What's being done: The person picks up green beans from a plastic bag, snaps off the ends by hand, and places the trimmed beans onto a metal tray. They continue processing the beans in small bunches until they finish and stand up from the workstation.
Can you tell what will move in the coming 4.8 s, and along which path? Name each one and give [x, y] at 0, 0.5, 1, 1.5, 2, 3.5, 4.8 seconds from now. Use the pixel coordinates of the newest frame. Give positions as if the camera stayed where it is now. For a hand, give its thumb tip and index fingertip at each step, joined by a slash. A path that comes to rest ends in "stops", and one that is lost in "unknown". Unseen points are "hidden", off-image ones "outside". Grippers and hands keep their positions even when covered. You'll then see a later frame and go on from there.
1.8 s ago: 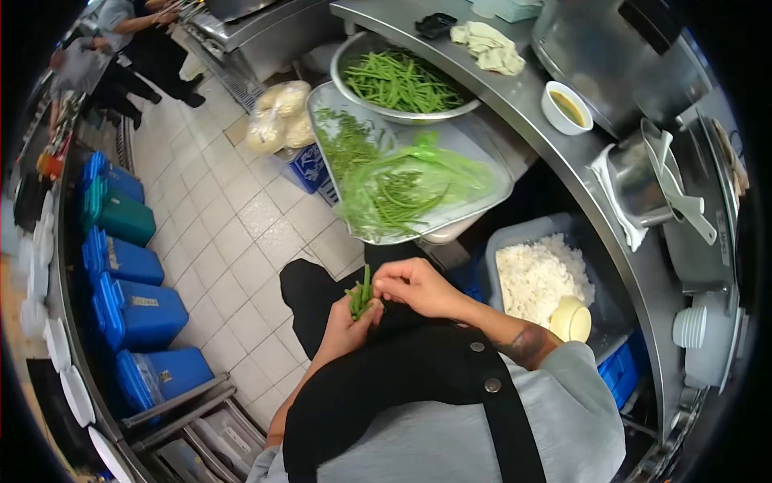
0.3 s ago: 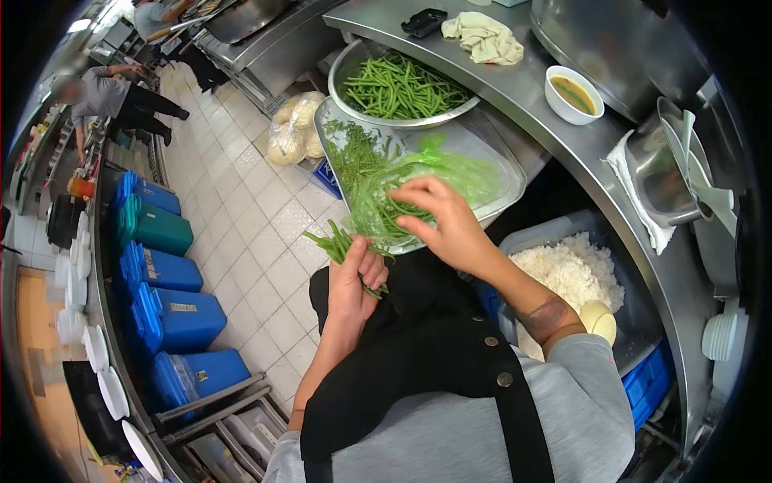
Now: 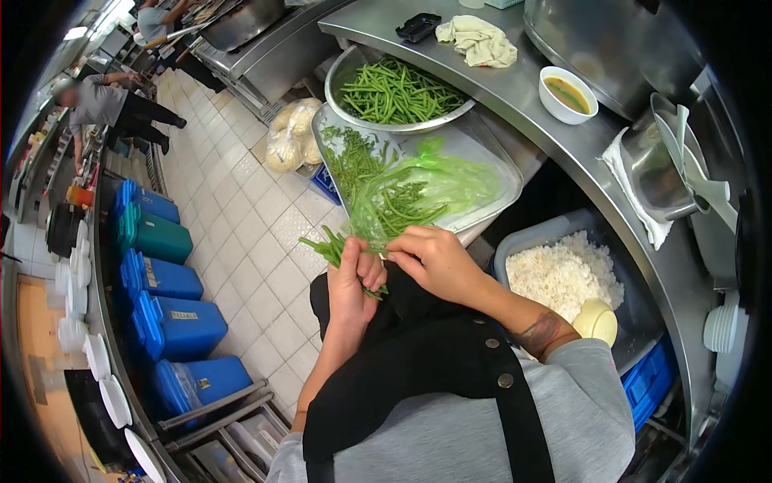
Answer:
bunch of green beans: [343, 257] [351, 290] [347, 281] [381, 271] [338, 269] [339, 265] [333, 202]
left hand: [345, 239]/[359, 247] [347, 268]/[362, 284] [364, 268]/[366, 282] [394, 264]/[389, 256] [350, 249]/[360, 255] [342, 249]/[353, 253] [350, 190]/[362, 194]
right hand: [395, 260]/[396, 251] [416, 228]/[417, 224] [428, 222]/[431, 216] [410, 261]/[410, 255] [401, 252]/[401, 269] [437, 212]/[436, 202] [418, 186]/[413, 175]

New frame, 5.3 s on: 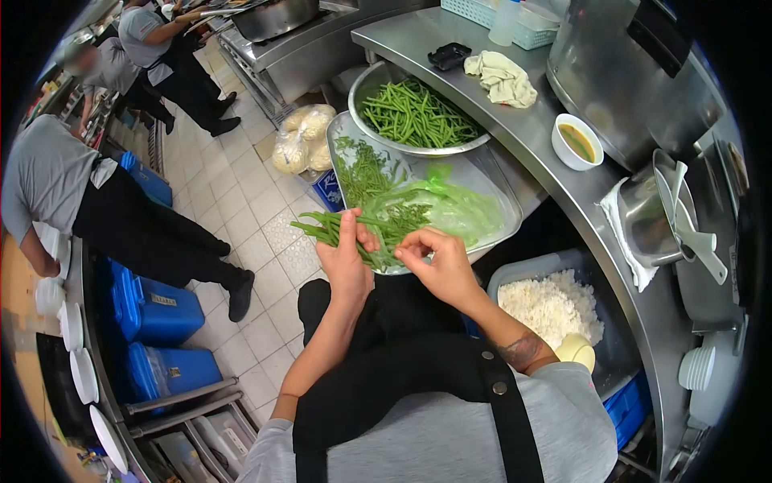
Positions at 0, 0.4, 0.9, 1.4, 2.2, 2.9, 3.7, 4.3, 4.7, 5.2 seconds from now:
bunch of green beans: [339, 231] [346, 238] [325, 260] [355, 262] [369, 265] [377, 272] [366, 268] stops
left hand: [345, 212]/[357, 211] [352, 216]/[363, 219] [319, 236]/[330, 247] [378, 257]/[375, 261] [392, 265]/[386, 267] [395, 273]/[393, 271] [387, 268]/[385, 269] stops
right hand: [401, 253]/[404, 249] [410, 248]/[411, 243] [441, 218]/[441, 213] [429, 246]/[432, 243] [427, 253]/[430, 247] [397, 285]/[408, 285] [413, 239]/[412, 234] [416, 240]/[417, 234] [424, 221]/[429, 213] [416, 255]/[417, 247]

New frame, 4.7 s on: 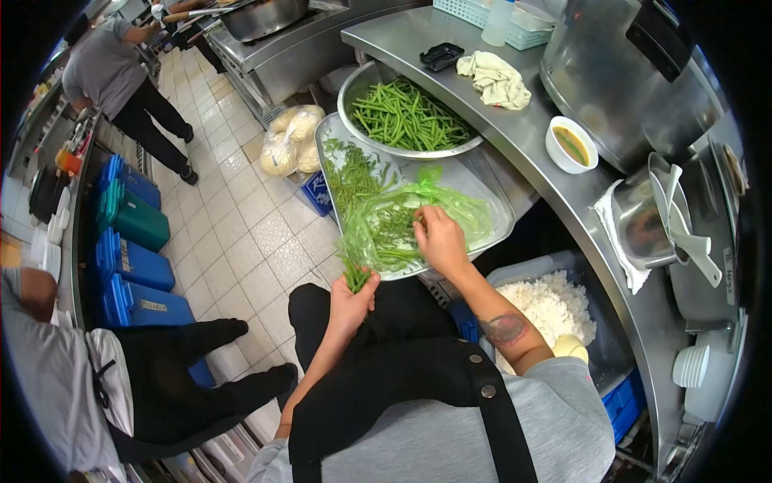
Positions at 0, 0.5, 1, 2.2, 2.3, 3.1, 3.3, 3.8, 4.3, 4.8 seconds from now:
green plastic bag: [415, 217] [415, 217] [415, 217] [415, 217] [415, 217] [427, 209] [431, 210] [430, 219] stops
right hand: [416, 226]/[421, 218] [408, 260]/[409, 252] [414, 247]/[411, 243] [415, 235]/[411, 223] [411, 238]/[407, 226] [439, 209]/[438, 209] [439, 211]/[438, 211] [395, 267]/[391, 265] [406, 244]/[402, 233] [428, 215]/[430, 216]

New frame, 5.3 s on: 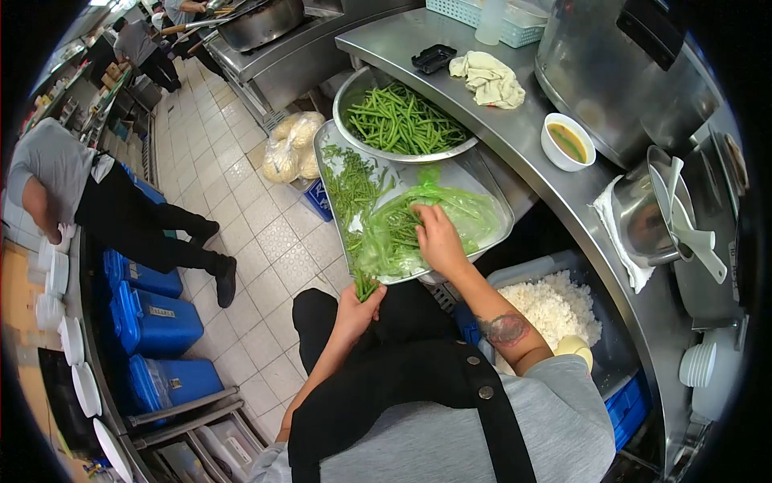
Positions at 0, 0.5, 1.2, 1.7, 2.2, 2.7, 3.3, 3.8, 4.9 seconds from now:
bunch of green beans: [365, 285] [364, 285] [361, 283] [346, 283] [344, 285] [342, 286] [345, 288] [364, 291] [342, 296]
left hand: [383, 287]/[382, 293] [383, 287]/[381, 294] [380, 283]/[380, 291] [363, 272]/[362, 277] [362, 272]/[361, 276] [355, 270]/[358, 273] [362, 274]/[363, 280] [381, 295]/[377, 299] [355, 280]/[356, 288]
right hand: [419, 226]/[418, 216] [412, 249]/[415, 244] [398, 254]/[406, 249] [377, 285]/[380, 276] [380, 289]/[388, 290] [384, 278]/[390, 276] [398, 253]/[396, 259] [382, 279]/[381, 285] [384, 281]/[384, 279]

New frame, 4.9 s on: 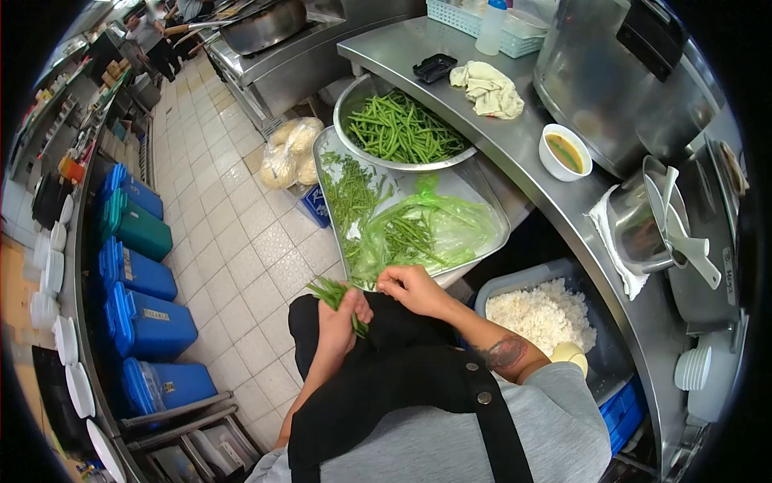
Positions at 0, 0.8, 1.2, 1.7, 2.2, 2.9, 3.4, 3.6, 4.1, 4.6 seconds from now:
bunch of green beans: [341, 303] [334, 309] [338, 306] [339, 306] [341, 297] [345, 300] [350, 299] [347, 299] [320, 302] [320, 305]
left hand: [354, 287]/[355, 295] [340, 287]/[343, 297] [347, 286]/[349, 296] [351, 290]/[350, 299] [360, 286]/[358, 289] [364, 287]/[363, 294] [369, 290]/[366, 297] [362, 286]/[360, 296] [332, 284]/[332, 296] [332, 289]/[332, 299]
right hand: [382, 288]/[382, 286] [401, 228]/[407, 219] [403, 225]/[410, 219] [402, 223]/[406, 220] [369, 295]/[373, 288] [377, 276]/[384, 278] [376, 275]/[379, 277] [371, 281]/[367, 266] [392, 299]/[375, 281] [387, 274]/[385, 261]

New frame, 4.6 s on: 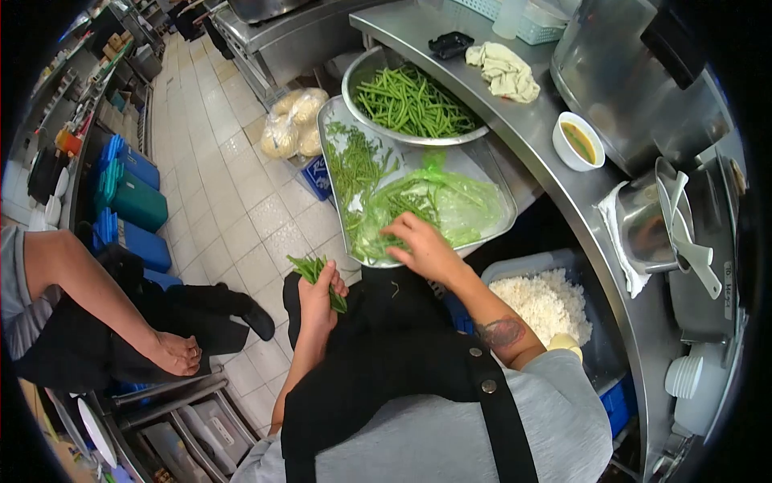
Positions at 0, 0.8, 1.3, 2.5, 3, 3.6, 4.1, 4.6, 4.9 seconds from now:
bunch of green beans: [318, 279] [320, 282] [310, 286] [321, 294] [320, 292] [328, 288] [328, 293] [320, 300] [316, 299]
green plastic bag: [431, 208] [431, 208] [431, 208] [401, 209] [396, 218] [397, 212] [394, 198] [388, 204] [378, 210]
left hand: [332, 262]/[331, 272] [334, 266]/[331, 278] [323, 267]/[322, 279] [333, 277]/[331, 288] [333, 277]/[332, 288] [343, 273]/[340, 284] [342, 275]/[343, 288] [320, 283]/[324, 272] [312, 283]/[314, 272]
right hand: [391, 250]/[389, 236] [399, 316]/[390, 303] [398, 305]/[398, 303] [411, 242]/[412, 219] [395, 272]/[379, 241] [397, 239]/[390, 234] [391, 220]/[386, 207] [379, 219]/[385, 186] [370, 223]/[379, 174]

